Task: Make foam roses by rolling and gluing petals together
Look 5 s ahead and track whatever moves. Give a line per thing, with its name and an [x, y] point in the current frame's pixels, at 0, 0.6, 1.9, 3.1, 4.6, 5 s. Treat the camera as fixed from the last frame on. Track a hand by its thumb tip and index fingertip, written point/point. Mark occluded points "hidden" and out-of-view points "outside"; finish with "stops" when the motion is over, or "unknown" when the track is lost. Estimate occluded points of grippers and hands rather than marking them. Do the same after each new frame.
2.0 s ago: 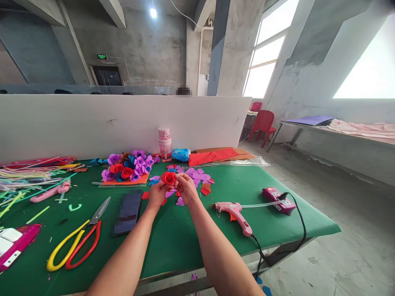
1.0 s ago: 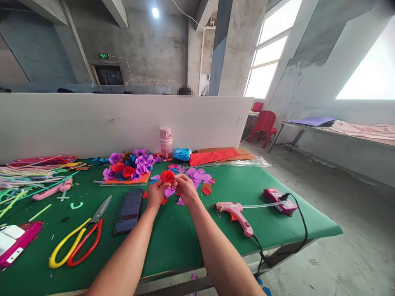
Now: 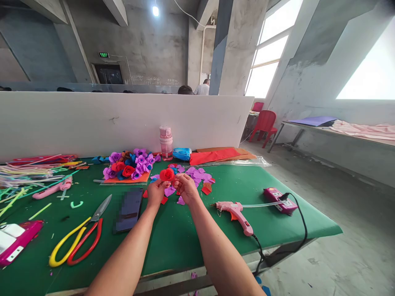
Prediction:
right hand: [176, 176]/[179, 178] [171, 179]/[173, 181] [173, 179]/[173, 181] [173, 177]/[175, 182] [170, 183]/[168, 181] [170, 183]/[168, 179]

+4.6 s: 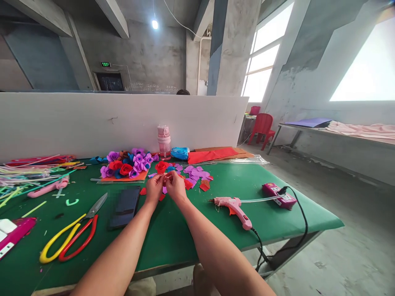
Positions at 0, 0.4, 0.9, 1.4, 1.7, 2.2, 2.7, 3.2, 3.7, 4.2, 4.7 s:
red foam rose: [162, 167] [161, 167] [162, 167] [161, 166] [161, 168] [102, 134] [108, 142] [113, 149] [118, 156] stops
left hand: [165, 175]/[168, 176] [166, 176]/[168, 177] [166, 174]/[170, 177] [167, 175]/[169, 178] [166, 176]/[167, 176] [109, 138]/[109, 141] [104, 163]/[108, 164] [100, 162]/[105, 161] [108, 165]/[109, 166] [111, 166]/[114, 169] [107, 163]/[109, 164]

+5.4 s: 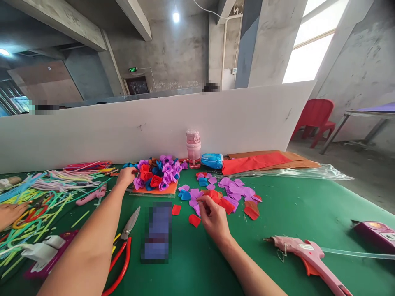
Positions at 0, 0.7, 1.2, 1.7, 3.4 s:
left hand: [134, 175]/[138, 172] [202, 184]/[206, 173] [197, 175]/[206, 168] unknown
right hand: [200, 204]/[197, 205] [209, 193]/[204, 186] [196, 214]/[192, 188] [181, 233]/[178, 230] unknown

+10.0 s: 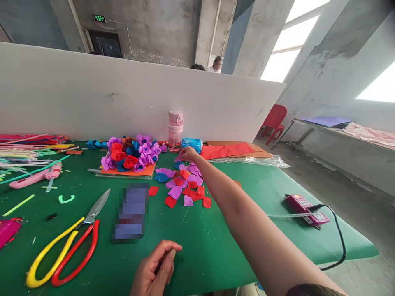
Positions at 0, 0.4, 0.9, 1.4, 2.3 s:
thin wire stem: [183, 220] [183, 221] [184, 222] [181, 225] [172, 235]
right hand: [178, 158]/[179, 158] [188, 172]/[187, 169] [184, 158]/[184, 158] [174, 170]/[173, 167] [158, 194]/[156, 192]

